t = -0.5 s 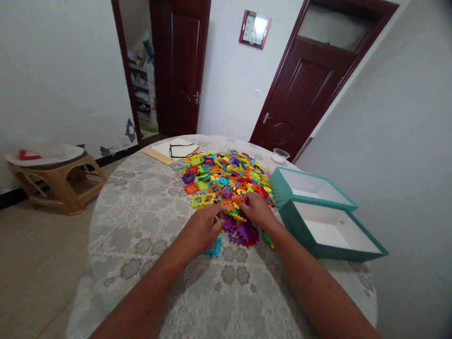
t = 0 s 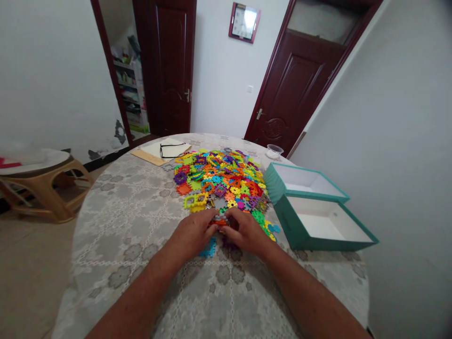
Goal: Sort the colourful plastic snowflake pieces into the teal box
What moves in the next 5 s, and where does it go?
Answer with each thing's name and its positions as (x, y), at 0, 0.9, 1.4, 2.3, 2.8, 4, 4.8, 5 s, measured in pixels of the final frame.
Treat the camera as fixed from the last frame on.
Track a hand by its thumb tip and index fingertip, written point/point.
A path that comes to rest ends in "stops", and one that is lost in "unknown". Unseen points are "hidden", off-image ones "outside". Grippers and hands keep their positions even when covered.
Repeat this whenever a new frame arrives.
bunch of orange, red and purple plastic pieces: (222, 221) (222, 224) (221, 224) (221, 224) (222, 224) (225, 220) (223, 220) (246, 199)
left hand: (216, 225)/(218, 223) (216, 226)/(218, 224) (217, 225)/(218, 223) (218, 226)/(220, 224) (218, 227)/(219, 223) (222, 223)/(218, 226) (224, 226)/(225, 225) (222, 216)/(225, 209)
right hand: (223, 230)/(223, 222) (260, 199)/(257, 196) (261, 202)/(259, 206) (259, 208)/(257, 208) (257, 209)/(256, 210) (248, 206)/(248, 205) (224, 221)/(226, 221) (239, 196)/(242, 203)

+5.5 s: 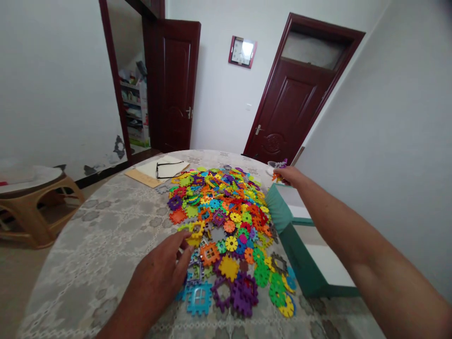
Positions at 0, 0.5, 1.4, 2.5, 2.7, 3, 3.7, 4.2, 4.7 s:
stack of purple plastic pieces: (244, 295) (244, 295) (247, 275) (249, 260) (235, 278) (219, 274) (217, 274) (237, 300) (236, 301)
left hand: (190, 248)/(191, 237) (178, 287)/(186, 245) unknown

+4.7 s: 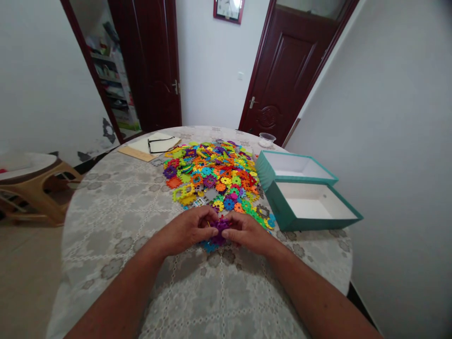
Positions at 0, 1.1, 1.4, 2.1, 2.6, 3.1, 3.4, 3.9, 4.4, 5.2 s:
yellow square plastic piece: (207, 221) (207, 221) (208, 219) (208, 216) (216, 231) (210, 252) (210, 253) (217, 249) (215, 235) (278, 160)
red square plastic piece: (221, 226) (221, 226) (221, 226) (226, 214) (221, 225) (213, 238) (214, 238) (219, 236) (222, 227) (286, 155)
bunch of blue, orange and purple plastic pieces: hidden (211, 242) (211, 242) (211, 242) (211, 242) (202, 236) (203, 236) (209, 229) (212, 221) (191, 226)
left hand: (221, 232)/(219, 226) (205, 230)/(213, 212) (203, 225)/(217, 211) (203, 222)/(205, 223) (201, 244)/(203, 231) (195, 240)/(197, 235) (201, 234)/(198, 241) (206, 226)/(211, 227) (209, 225)/(220, 220) (187, 236)/(191, 213)
right hand: (222, 234)/(221, 227) (264, 178)/(261, 176) (227, 233)/(223, 224) (236, 215)/(230, 213) (224, 231)/(218, 230) (217, 246)/(212, 238) (217, 247)/(213, 237) (223, 245)/(221, 243) (226, 234)/(223, 228) (282, 161)/(281, 152)

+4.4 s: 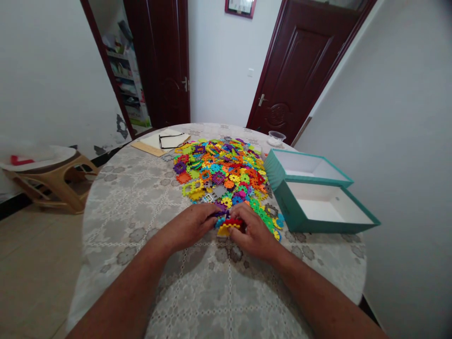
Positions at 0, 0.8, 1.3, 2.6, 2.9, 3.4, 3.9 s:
yellow square plastic piece: (226, 230) (290, 159) hidden hidden hidden hidden hidden
red square plastic piece: (234, 222) (299, 154) hidden hidden hidden hidden hidden
bunch of blue, orange and purple plastic pieces: (221, 217) (200, 220) (201, 221) (219, 213) (222, 213) (220, 214) (274, 173)
left hand: (219, 220)/(229, 216) (196, 230)/(200, 208) (193, 233)/(196, 216) (208, 219)/(211, 215) (212, 220)/(215, 211) (212, 222)/(216, 214) (213, 225)/(211, 221)
right hand: (234, 230)/(232, 225) (294, 159)/(293, 151) (291, 166)/(289, 161) (229, 213)/(228, 215) (227, 213)/(230, 218) (227, 223)/(227, 221) (276, 176)/(276, 164)

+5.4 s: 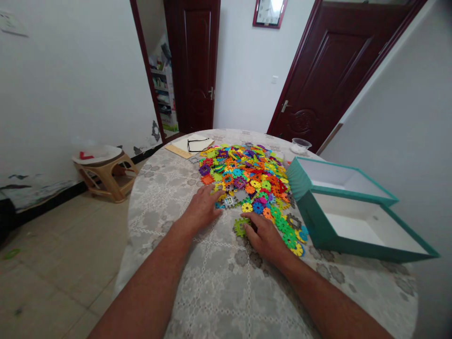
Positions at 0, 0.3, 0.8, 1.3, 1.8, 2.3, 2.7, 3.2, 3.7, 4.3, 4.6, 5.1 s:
lime green plastic lattice pieces: (241, 227) (241, 227) (241, 227) (240, 222) (251, 216) (254, 214) (256, 211) (251, 216) (250, 218) (252, 221) (248, 219) (265, 204)
blue and yellow plastic frame pieces: (220, 201) (221, 199) (227, 202) (234, 210) (232, 209) (232, 209) (232, 209) (226, 200) (231, 209) (231, 206) (239, 210) (262, 200)
left hand: (218, 210)/(224, 193) (220, 211)/(221, 201) (217, 210)/(221, 210) (232, 219)/(232, 218) (234, 211)/(235, 206) (232, 220)/(234, 209) (229, 224)/(228, 216) (219, 206)/(219, 211) (231, 205)/(230, 213) (233, 199)/(232, 209) (243, 208)/(239, 216) (236, 197)/(235, 201)
right hand: (246, 225)/(240, 217) (245, 225)/(240, 217) (246, 226)/(240, 218) (249, 224)/(244, 215) (255, 216)/(253, 212) (257, 216)/(257, 200) (258, 213)/(257, 200) (253, 219)/(251, 207) (251, 222)/(250, 210) (256, 223)/(254, 216) (252, 222)/(252, 217) (268, 204)/(271, 202)

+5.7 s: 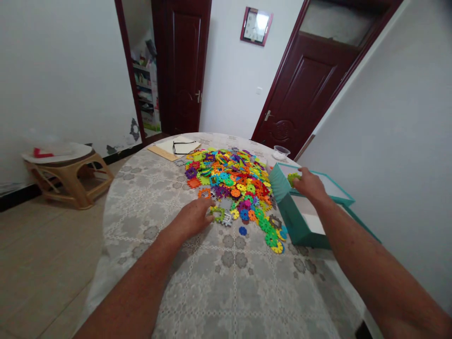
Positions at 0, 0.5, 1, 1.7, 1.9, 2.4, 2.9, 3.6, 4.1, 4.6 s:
bunch of grey, white and green plastic pieces: (224, 218) (223, 218) (222, 218) (223, 214) (223, 213) (225, 220) (224, 220) (226, 215) (234, 213) (298, 169)
left hand: (213, 217)/(217, 208) (216, 219)/(217, 217) (209, 208)/(211, 208) (212, 213)/(214, 215) (214, 215)/(218, 218) (216, 220)/(221, 221) (209, 213)/(214, 212) (214, 210)/(215, 214) (225, 214)/(223, 219) (218, 212)/(219, 211)
right hand: (296, 179)/(300, 171) (254, 205)/(250, 199) (230, 225)/(226, 226) (230, 207)/(226, 197) (234, 205)/(233, 207) (246, 205)/(247, 210) (230, 226)/(227, 218) (233, 221)/(231, 217) (240, 217)/(234, 204) (298, 173)/(299, 165)

